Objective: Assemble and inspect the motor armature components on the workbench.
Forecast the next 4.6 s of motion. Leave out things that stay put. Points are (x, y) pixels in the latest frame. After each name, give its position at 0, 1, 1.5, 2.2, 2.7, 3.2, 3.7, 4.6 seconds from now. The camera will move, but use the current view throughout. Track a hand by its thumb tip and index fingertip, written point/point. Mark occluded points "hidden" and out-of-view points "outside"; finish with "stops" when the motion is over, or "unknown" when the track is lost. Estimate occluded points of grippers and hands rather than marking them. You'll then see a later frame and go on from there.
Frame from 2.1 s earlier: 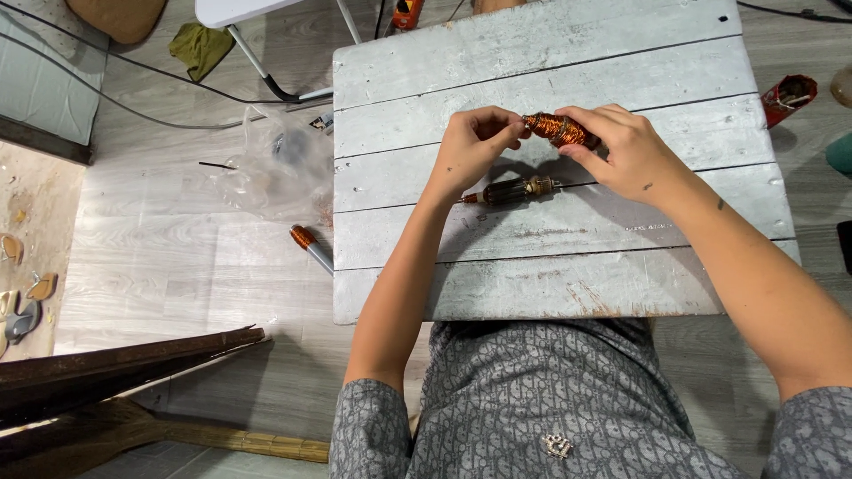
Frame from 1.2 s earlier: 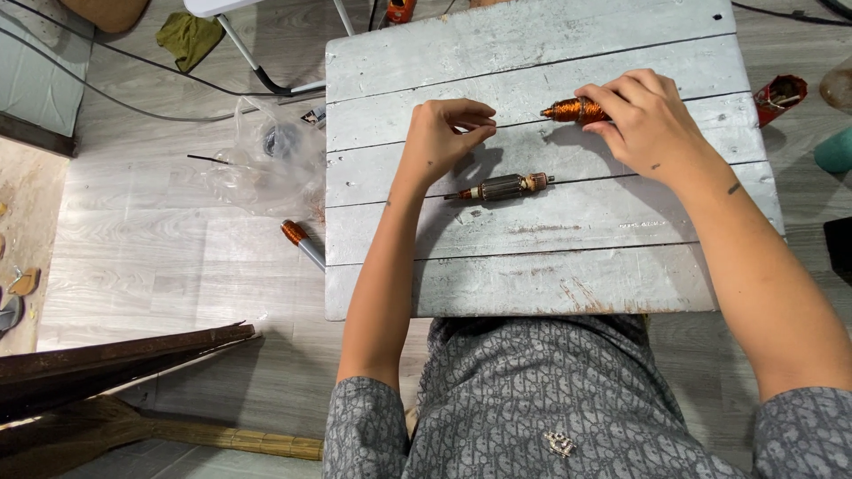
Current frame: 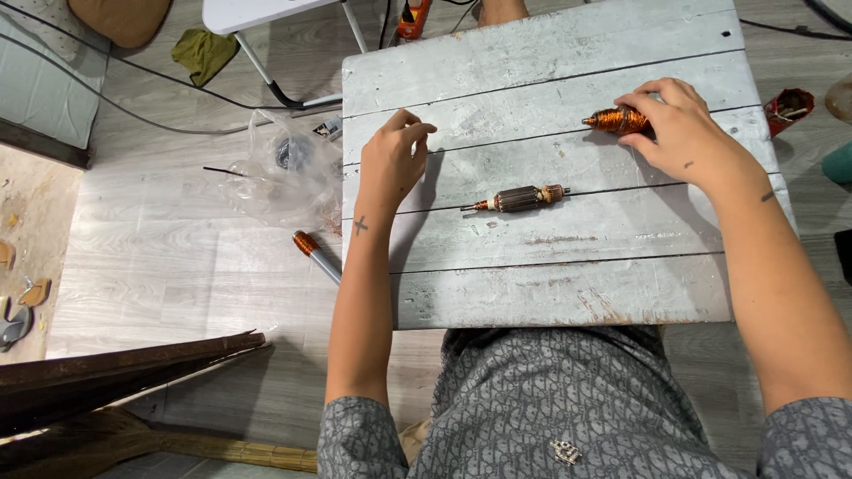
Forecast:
large copper-wound armature: (628, 121) (635, 118) (635, 118) (635, 118) (616, 124) (610, 129) (606, 132) (609, 125)
left hand: (419, 138)/(432, 134) (410, 134)/(414, 108) (432, 146)/(436, 85) (446, 138)/(431, 136) (456, 145)/(446, 142) (569, 165)/(548, 166) (561, 131)/(572, 116) (564, 111)/(571, 115)
right hand: (624, 138)/(620, 105) (434, 132)/(433, 134) (450, 135)/(447, 138) (469, 134)/(465, 134) (606, 134)/(618, 135) (605, 152)/(601, 107) (578, 146)/(611, 146) (580, 140)/(589, 146)

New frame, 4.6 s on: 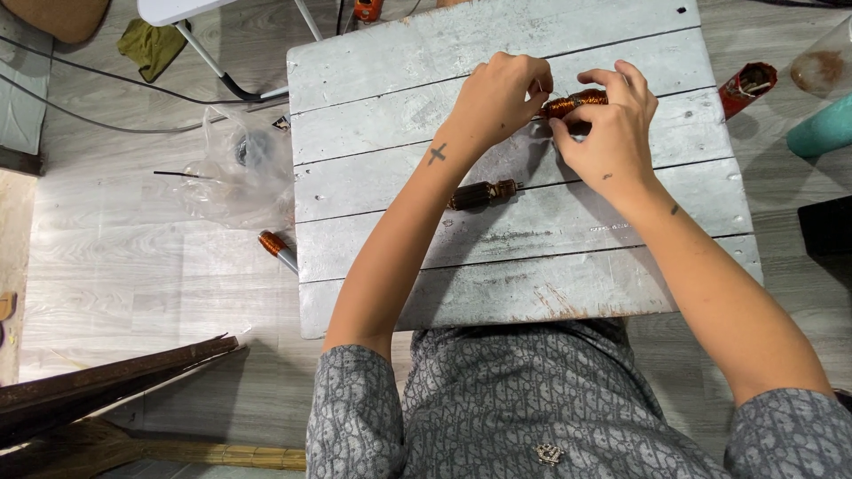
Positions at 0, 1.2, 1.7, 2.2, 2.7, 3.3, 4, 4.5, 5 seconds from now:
large copper-wound armature: (580, 105) (585, 110) (589, 109) (595, 108) (597, 106) (591, 57) (573, 69) (561, 84) (546, 87)
left hand: (533, 91)/(541, 96) (561, 90)/(572, 88) (583, 84)/(583, 97) (577, 124)/(575, 103) (576, 120)/(574, 111) (581, 83)/(564, 85) (565, 100)/(550, 109) (563, 104)/(543, 116) (564, 107)/(544, 112)
right hand: (551, 123)/(561, 128) (601, 111)/(603, 120) (605, 118)/(615, 118) (630, 101)/(630, 110) (631, 100)/(621, 112) (645, 89)/(629, 102) (583, 111)/(591, 92) (558, 79)/(566, 77) (574, 66)/(566, 81)

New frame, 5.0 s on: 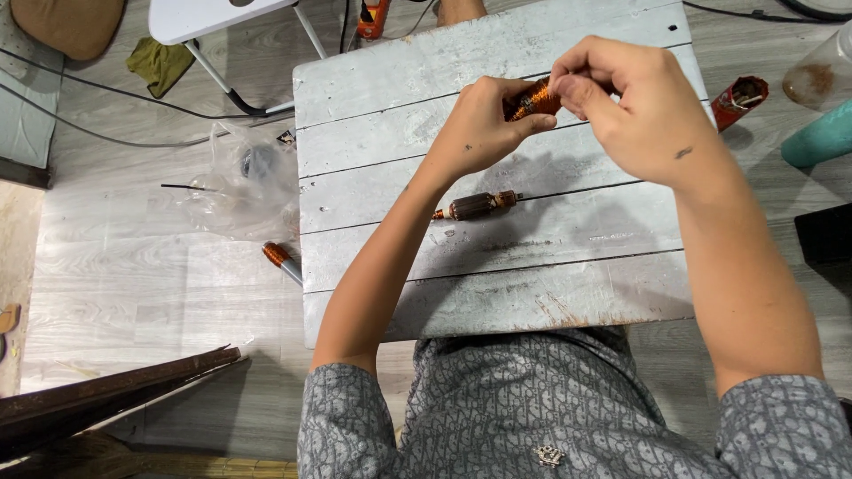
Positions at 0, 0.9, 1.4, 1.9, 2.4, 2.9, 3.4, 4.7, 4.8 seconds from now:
large copper-wound armature: (539, 101) (551, 113) (553, 126) (539, 155) (524, 114) (501, 102) (482, 87) (497, 103) (495, 101)
left hand: (556, 120)/(538, 125) (553, 138)/(565, 98) (549, 152)/(573, 115) (536, 177)/(550, 138) (515, 146)/(512, 96) (506, 125)/(482, 90) (482, 106)/(475, 73) (496, 127)/(479, 94) (494, 123)/(478, 92)
right hand: (564, 82)/(557, 96) (588, 36)/(557, 68) (594, 115)/(586, 109) (577, 117)/(570, 116) (517, 154)/(530, 150) (529, 133)/(519, 152) (533, 140)/(516, 156) (538, 122)/(537, 138) (531, 119)/(531, 137)

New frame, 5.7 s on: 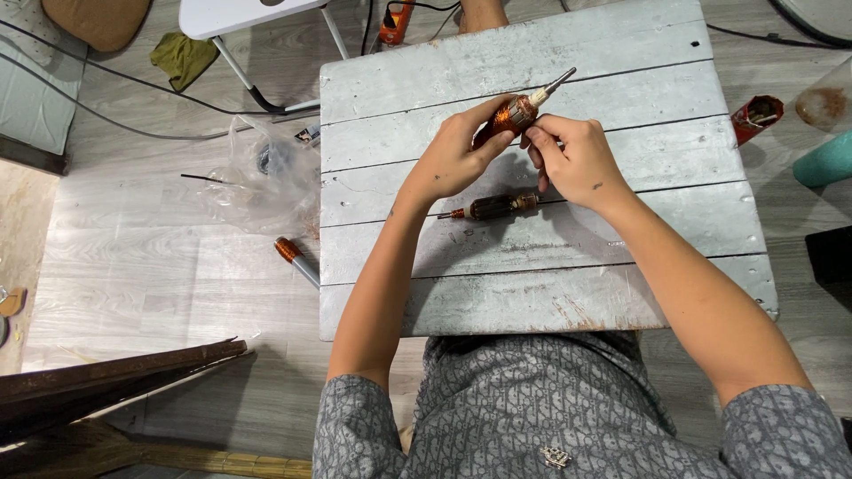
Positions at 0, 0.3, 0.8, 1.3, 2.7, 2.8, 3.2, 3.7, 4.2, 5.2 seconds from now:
large copper-wound armature: (514, 116) (507, 113) (501, 109) (497, 106) (505, 91) (501, 90) (487, 82) (476, 73) (474, 74) (478, 80)
left hand: (518, 133)/(517, 98) (512, 120)/(517, 100) (496, 108)/(518, 122) (491, 106)/(511, 117) (503, 99)/(508, 115) (499, 96)/(508, 110) (484, 86)/(496, 101) (475, 81)/(490, 89) (475, 85)/(490, 71) (467, 86)/(492, 76)
right hand: (535, 127)/(534, 161) (529, 128)/(526, 159) (555, 110)/(535, 126) (524, 115)/(519, 115) (524, 100)/(539, 85) (524, 93)/(546, 87) (506, 79)/(524, 72) (484, 71)/(497, 61) (487, 70)/(495, 57) (498, 78)/(503, 71)

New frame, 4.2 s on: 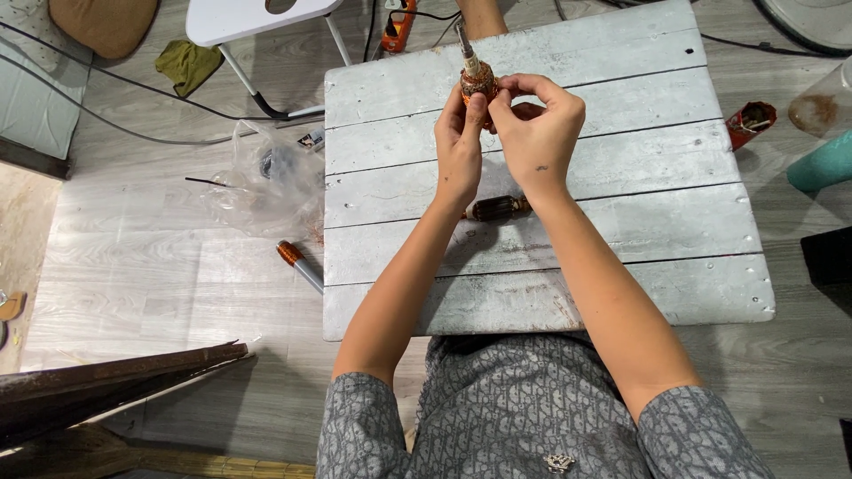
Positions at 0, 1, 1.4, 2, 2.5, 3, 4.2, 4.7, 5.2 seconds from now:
large copper-wound armature: (478, 84) (481, 90) (487, 97) (488, 99) (495, 106) (498, 114) (533, 129) (555, 149) (557, 146)
left hand: (478, 94)/(493, 80) (471, 95)/(495, 86) (474, 100)/(488, 120) (475, 101)/(487, 120) (486, 101)/(502, 126) (495, 101)/(487, 136) (541, 140)/(524, 142) (561, 153)/(540, 157) (568, 148)/(546, 152)
right hand: (490, 80)/(499, 67) (501, 88)/(506, 81) (505, 87)/(505, 85) (503, 89)/(507, 83) (516, 89)/(510, 90) (517, 94)/(517, 96) (611, 84)/(604, 73) (595, 145)/(569, 131) (596, 153)/(568, 130)

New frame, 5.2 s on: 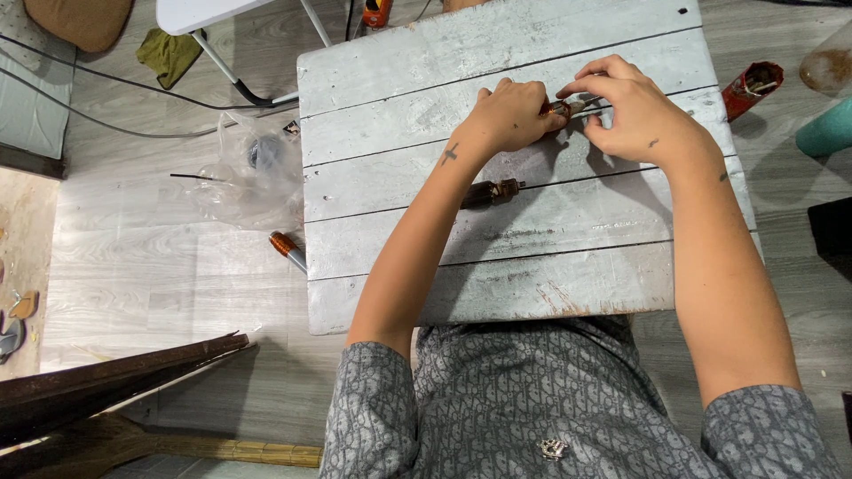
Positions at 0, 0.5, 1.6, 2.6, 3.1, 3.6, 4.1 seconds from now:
large copper-wound armature: (551, 114) (535, 117) (542, 117) (586, 91) stops
left hand: (563, 116)/(540, 122) (511, 97)/(512, 81) (349, 164)/(349, 165) (359, 144)/(362, 144) (353, 142)/(355, 146) (388, 145)/(386, 116) (384, 142)/(379, 154)
right hand: (592, 120)/(562, 96) (588, 124)/(553, 95) (553, 130)/(536, 109) (419, 148)/(404, 118) (393, 142)/(401, 149) (403, 140)/(411, 151) (409, 136)/(417, 140)

